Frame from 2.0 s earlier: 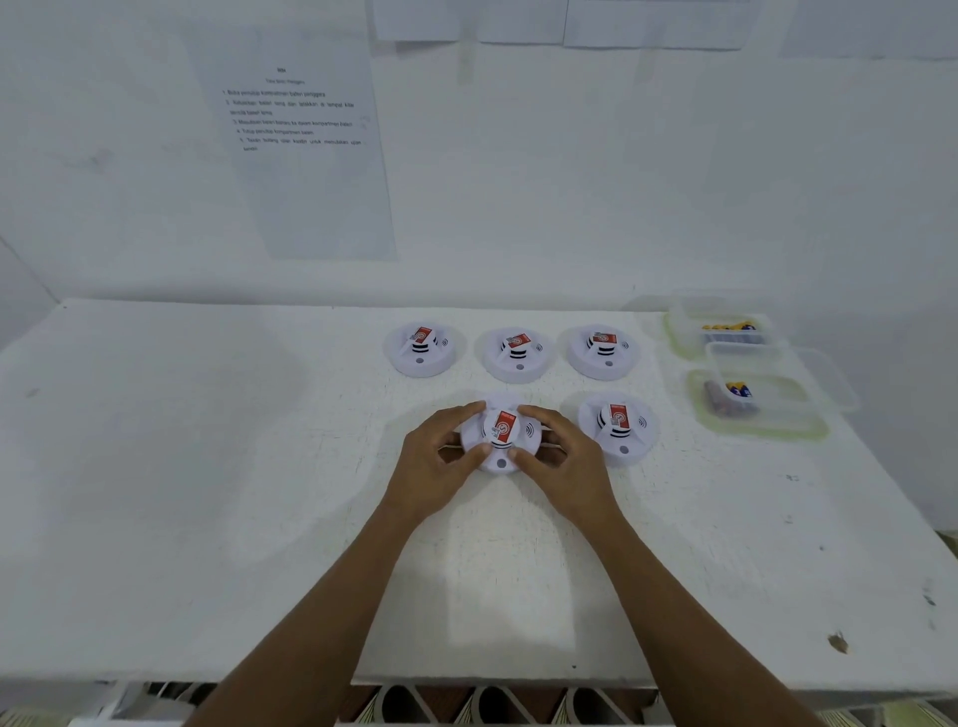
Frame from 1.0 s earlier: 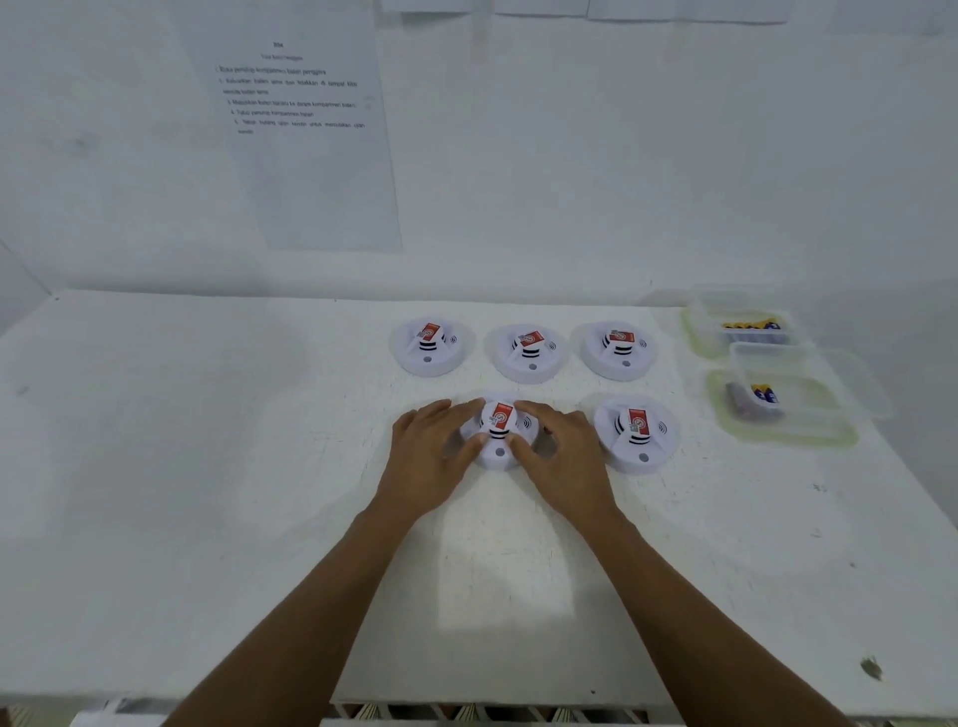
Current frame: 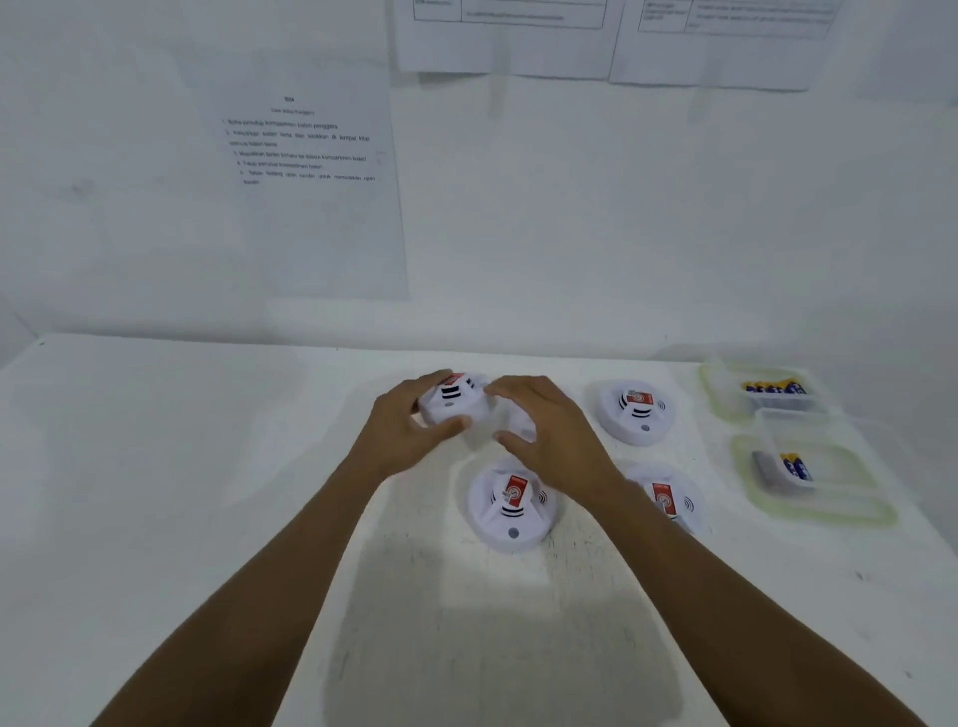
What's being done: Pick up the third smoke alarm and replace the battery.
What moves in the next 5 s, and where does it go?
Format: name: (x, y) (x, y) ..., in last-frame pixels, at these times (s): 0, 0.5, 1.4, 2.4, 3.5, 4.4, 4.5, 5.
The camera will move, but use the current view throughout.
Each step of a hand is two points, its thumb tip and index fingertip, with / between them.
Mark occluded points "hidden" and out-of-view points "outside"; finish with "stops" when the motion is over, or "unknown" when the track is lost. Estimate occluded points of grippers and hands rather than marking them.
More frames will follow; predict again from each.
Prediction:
white round smoke alarm: (454, 400) (510, 399) (489, 417) (343, 429) (651, 435) (772, 443) (776, 439) (801, 441)
white alarm back plate: hidden (510, 393) (494, 407) (453, 405) (452, 415) stops
black AA battery: hidden hidden hidden (336, 405) (661, 409) (851, 438) (851, 458) (840, 473)
black AA battery: hidden hidden hidden (321, 422) hidden (825, 437) (827, 432) (853, 433)
left hand: (469, 419)/(452, 372) (526, 457)/(478, 349) (520, 468)/(496, 361) (375, 479)/(343, 389) (687, 471)/(665, 419) (786, 504)/(736, 394) (785, 501)/(742, 392) (818, 497)/(767, 392)
right hand: (496, 433)/(488, 392) (552, 398)/(558, 354) (505, 411)/(517, 373) (474, 389)/(450, 388) (642, 413)/(665, 424) (846, 421)/(846, 408) (837, 438)/(842, 434) (846, 432)/(844, 433)

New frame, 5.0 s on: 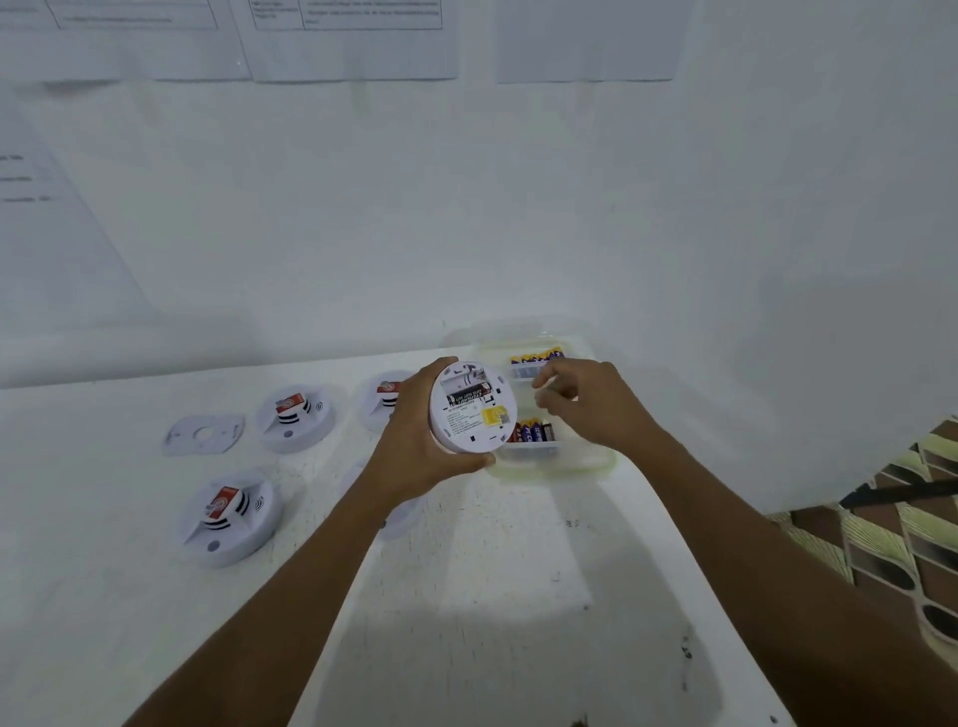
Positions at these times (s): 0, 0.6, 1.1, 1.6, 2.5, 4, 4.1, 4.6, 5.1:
white round smoke alarm: (473, 408) (472, 407) (469, 402) (468, 399) (452, 371) stops
black AA battery: (469, 394) (470, 393) (466, 385) (568, 430) (559, 429) stops
left hand: (497, 458)/(460, 366) (504, 444)/(473, 364) (504, 430)/(472, 356) (492, 446)/(454, 356) (471, 416)/(442, 332) (470, 409)/(434, 328) (471, 408)/(434, 326) (472, 404)/(441, 329) (469, 407)/(437, 333)
right hand: (541, 392)/(540, 393) (503, 387)/(492, 380) (485, 369)/(492, 372) (558, 421)/(555, 409) (511, 364)/(513, 360) (512, 329)/(508, 328) (528, 335)/(527, 335) (509, 366)/(511, 351) (500, 369)/(501, 354)

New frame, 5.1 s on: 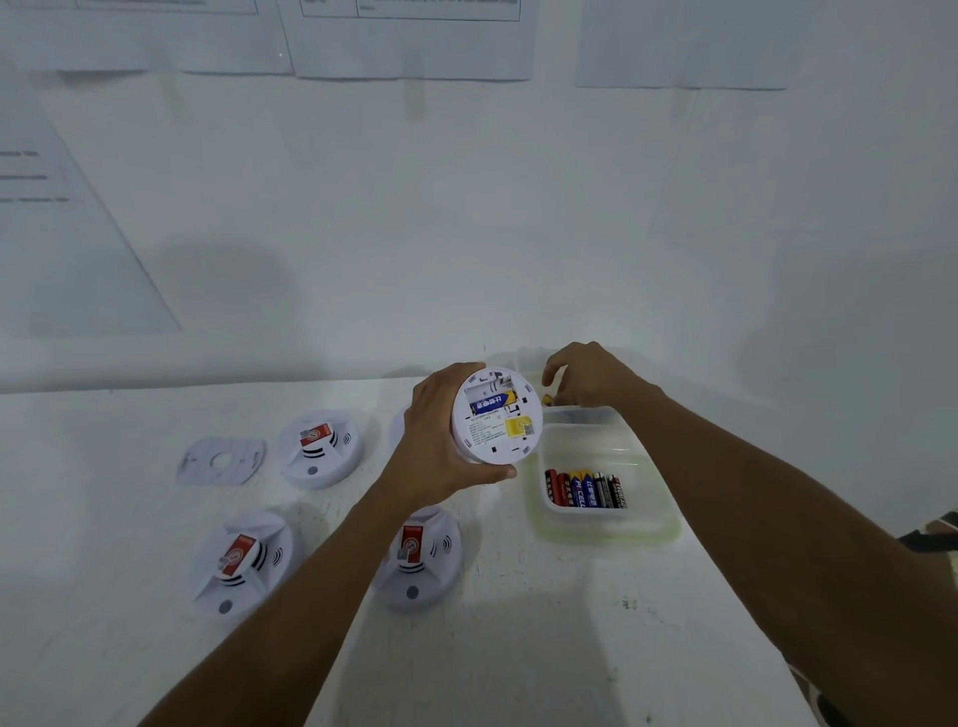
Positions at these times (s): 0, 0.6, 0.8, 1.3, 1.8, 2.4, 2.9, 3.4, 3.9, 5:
white round smoke alarm: (497, 415) (503, 425) (478, 438) (485, 467) (375, 482) (298, 493) (113, 496) (31, 516) (133, 490) (155, 499)
white alarm back plate: (222, 460) (222, 460) (222, 460) (222, 460) (222, 460) (222, 460) (213, 459) (204, 458) (161, 468) (195, 477)
blue and yellow AA battery: (493, 402) (496, 412) (471, 413) (485, 445) (377, 458) (290, 477) (105, 479) (25, 499) (117, 479) hidden
blue and yellow AA battery: (549, 399) (521, 382) (481, 417) (491, 432) (378, 446) (312, 450) (105, 463) (26, 485) (116, 463) hidden
left hand: (519, 465)/(486, 374) (531, 476)/(497, 385) (514, 489)/(482, 393) (522, 523)/(471, 410) (407, 517)/(371, 419) (313, 540)/(298, 430) (129, 561)/(107, 442) (39, 586)/(34, 463) (153, 549)/(152, 447) (186, 549)/(160, 458)
right hand: (546, 407)/(548, 389) (521, 390)/(526, 377) (477, 425)/(480, 416) (459, 445)/(492, 396) (344, 459)/(386, 420) (306, 436)/(353, 411) (241, 470)/(240, 452) (198, 474)/(192, 442) (163, 455)/(164, 442) (141, 487)/(197, 450)

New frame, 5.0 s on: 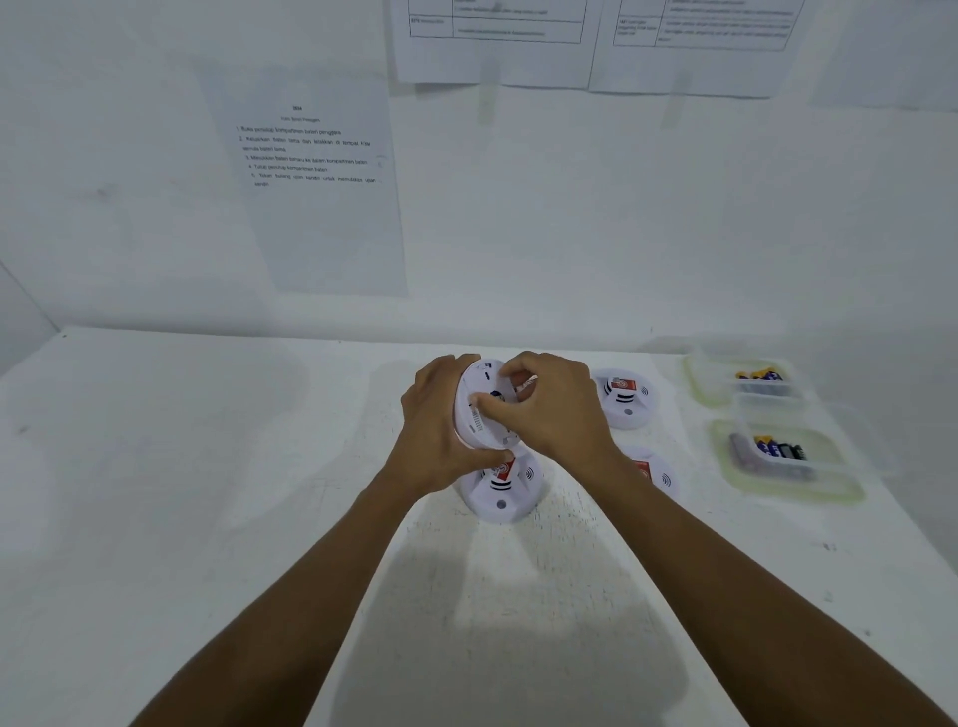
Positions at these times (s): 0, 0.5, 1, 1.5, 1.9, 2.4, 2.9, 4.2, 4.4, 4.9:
white round smoke alarm: (485, 405) (478, 405) (485, 390) (502, 392) (509, 398) (508, 399) (509, 405) (503, 412) (503, 409) (499, 403)
left hand: (520, 441)/(497, 373) (512, 442)/(483, 369) (505, 426)/(469, 357) (488, 398)/(478, 355) (492, 405)/(484, 364) (493, 408)/(484, 366) (492, 417)/(483, 374) (484, 421)/(481, 377) (481, 419)/(479, 376) (480, 417)/(476, 369)
right hand: (475, 395)/(499, 375) (470, 389)/(499, 382) (493, 378)/(494, 369) (526, 388)/(537, 355) (507, 427)/(531, 376) (507, 426)/(533, 375) (507, 435)/(533, 381) (525, 420)/(525, 382) (523, 419)/(525, 383) (519, 412)/(521, 374)

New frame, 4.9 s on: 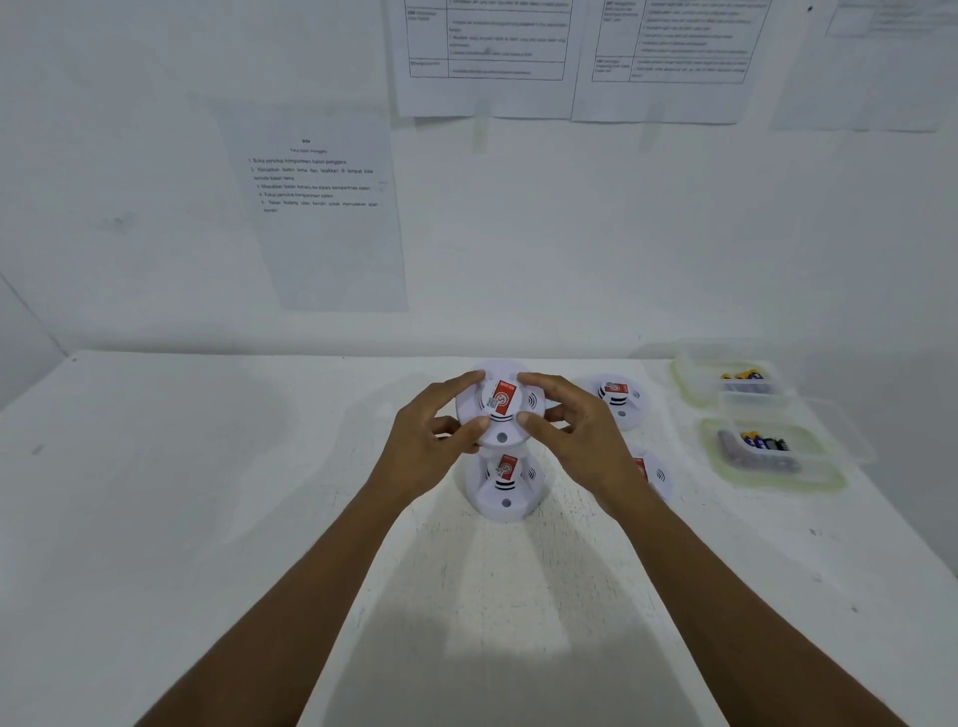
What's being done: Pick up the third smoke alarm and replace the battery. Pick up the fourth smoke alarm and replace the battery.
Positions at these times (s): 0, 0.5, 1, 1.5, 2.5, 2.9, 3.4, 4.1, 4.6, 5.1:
white round smoke alarm: (501, 405) (495, 402) (487, 398) (481, 395) (441, 419) (438, 413) (429, 408) stops
white round smoke alarm: hidden hidden hidden hidden (526, 397) (526, 397) (533, 403) (546, 383) (555, 399) (548, 407)
left hand: (485, 417)/(480, 373) (481, 414)/(474, 371) (473, 409)/(467, 368) (466, 402)/(460, 364) (426, 407)/(424, 398) (443, 398)/(427, 392) (538, 427)/(532, 388) (559, 416)/(520, 351) (564, 453)/(532, 360) (568, 455)/(546, 368)
right hand: (521, 411)/(521, 376) (514, 406)/(515, 374) (505, 402)/(505, 370) (495, 399)/(496, 365) (446, 419)/(447, 394) (458, 400)/(456, 380) (567, 407)/(550, 389) (578, 376)/(592, 338) (584, 388)/(584, 365) (544, 416)/(559, 377)

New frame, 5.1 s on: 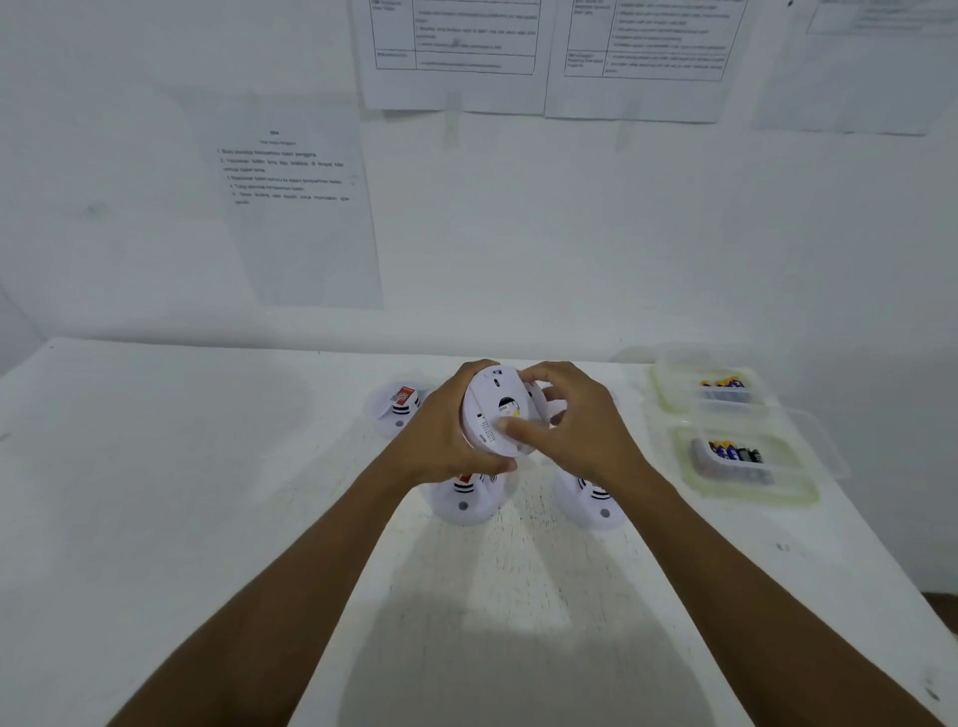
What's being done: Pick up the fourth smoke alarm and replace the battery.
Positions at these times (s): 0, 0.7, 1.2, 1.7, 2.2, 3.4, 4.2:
white round smoke alarm: (501, 411) (480, 399) (411, 400) (443, 405) (598, 426) (707, 433) (720, 426)
black AA battery: hidden hidden (402, 380) (436, 383) (595, 400) (719, 410) (774, 458)
black AA battery: hidden (468, 389) (407, 390) (440, 394) (595, 412) (712, 420) (711, 413)
left hand: (521, 460)/(505, 370) (506, 445)/(491, 378) (427, 449)/(410, 369) (449, 458)/(446, 371) (607, 481)/(605, 388) (760, 466)/(674, 394) (728, 478)/(710, 387)
right hand: (496, 419)/(516, 380) (490, 412)/(495, 357) (521, 398)/(499, 377) (469, 392)/(466, 377) (622, 417)/(633, 403) (709, 413)/(700, 399) (759, 436)/(765, 431)

